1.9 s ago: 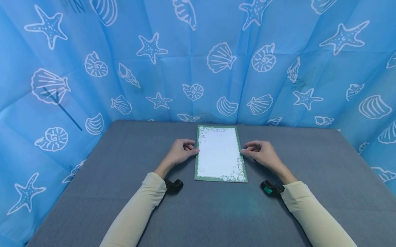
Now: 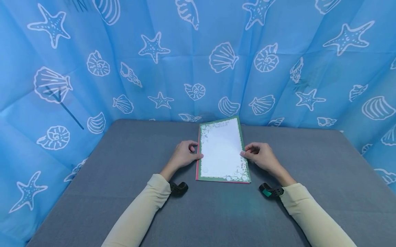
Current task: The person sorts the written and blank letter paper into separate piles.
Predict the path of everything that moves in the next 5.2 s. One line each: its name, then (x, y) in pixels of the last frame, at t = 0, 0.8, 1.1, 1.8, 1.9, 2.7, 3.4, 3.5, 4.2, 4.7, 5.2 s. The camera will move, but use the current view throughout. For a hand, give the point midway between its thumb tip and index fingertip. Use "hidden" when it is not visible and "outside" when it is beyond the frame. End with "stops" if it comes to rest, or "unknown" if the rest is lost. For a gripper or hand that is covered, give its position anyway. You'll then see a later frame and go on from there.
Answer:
green-bordered letter paper: (222, 150) (221, 141) (219, 138) (201, 131) (198, 132) (176, 137) (171, 146) (170, 147) stops
left hand: (205, 150) (203, 141) (200, 138) (181, 131) (178, 131) (157, 134) (155, 142) (155, 143) (152, 147) (152, 146) (165, 141)
right hand: (247, 153) (247, 146) (245, 145) (228, 137) (225, 137) (202, 141) (194, 148) (194, 149) (193, 152) (194, 151) (202, 150)

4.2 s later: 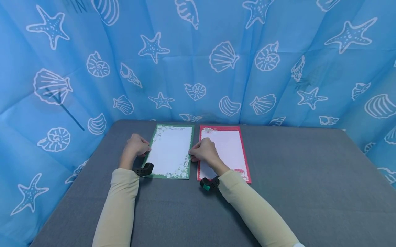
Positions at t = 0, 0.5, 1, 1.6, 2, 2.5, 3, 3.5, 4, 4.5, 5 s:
blank red-bordered letter paper: (223, 152) (223, 152) (223, 152) (223, 152) (223, 152) (223, 152) (220, 155) (218, 154) (220, 150) (221, 147) (224, 142)
left hand: (153, 148) (153, 147) (165, 141) (186, 143) (199, 146) (205, 153) (206, 154) (207, 154) (206, 151) (206, 148) (206, 142)
right hand: (193, 153) (195, 152) (203, 150) (223, 146) (238, 141) (249, 147) (247, 150) (248, 150) (248, 146) (248, 145) (250, 141)

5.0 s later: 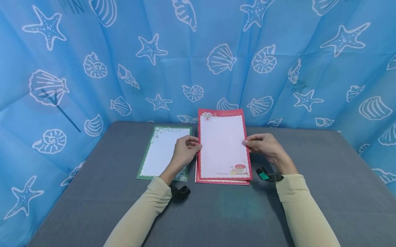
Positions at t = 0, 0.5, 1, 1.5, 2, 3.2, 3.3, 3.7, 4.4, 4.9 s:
blank red-bordered letter paper: (223, 144) (225, 143) (234, 142) (251, 144) (265, 149) (273, 157) stops
left hand: (204, 144) (206, 143) (215, 141) (233, 142) (248, 148) (253, 155) (253, 155) (254, 153) (254, 151) (242, 144)
right hand: (248, 142) (251, 141) (259, 138) (276, 138) (293, 143) (300, 153) (300, 153) (302, 153) (298, 147) (289, 143)

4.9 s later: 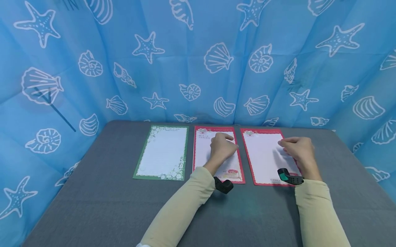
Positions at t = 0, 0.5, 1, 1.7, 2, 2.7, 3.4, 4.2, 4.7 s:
red-bordered letter paper with writing: (217, 153) (217, 153) (217, 153) (217, 153) (217, 153) (216, 153) (216, 153) (215, 151) (207, 143)
left hand: (239, 143) (218, 141) (199, 142) (199, 147) (199, 147) (199, 147) (199, 146) (198, 145) (188, 141)
right hand: (285, 142) (265, 143) (250, 146) (241, 151) (241, 151) (241, 152) (241, 150) (239, 146) (233, 140)

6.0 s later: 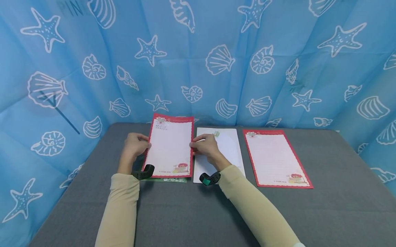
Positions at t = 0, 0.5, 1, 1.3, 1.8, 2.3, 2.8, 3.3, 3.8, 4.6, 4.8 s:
left hand: (152, 143) (151, 145) (150, 147) (150, 148) (151, 147) (158, 143) (176, 141) (190, 141) (199, 143) (201, 151) (201, 153)
right hand: (195, 144) (192, 148) (192, 150) (191, 151) (192, 150) (198, 146) (212, 145) (229, 145) (239, 145) (247, 150) (246, 151)

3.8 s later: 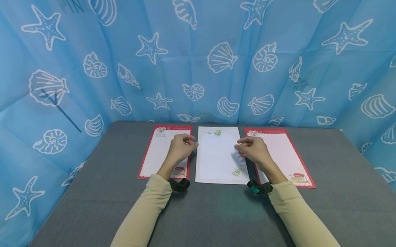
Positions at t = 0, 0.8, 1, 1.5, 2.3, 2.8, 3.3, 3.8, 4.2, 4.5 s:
white letter paper with leaf motifs: (220, 154) (220, 154) (220, 154) (220, 154) (221, 151) (222, 144) (225, 143) (235, 143) (246, 143) (256, 145)
left hand: (200, 142) (202, 150) (202, 151) (203, 152) (203, 151) (203, 143) (205, 140) (215, 140) (226, 139) (236, 141)
right hand: (241, 144) (249, 149) (248, 150) (246, 151) (246, 146) (246, 144) (250, 142) (260, 139) (271, 139) (281, 141)

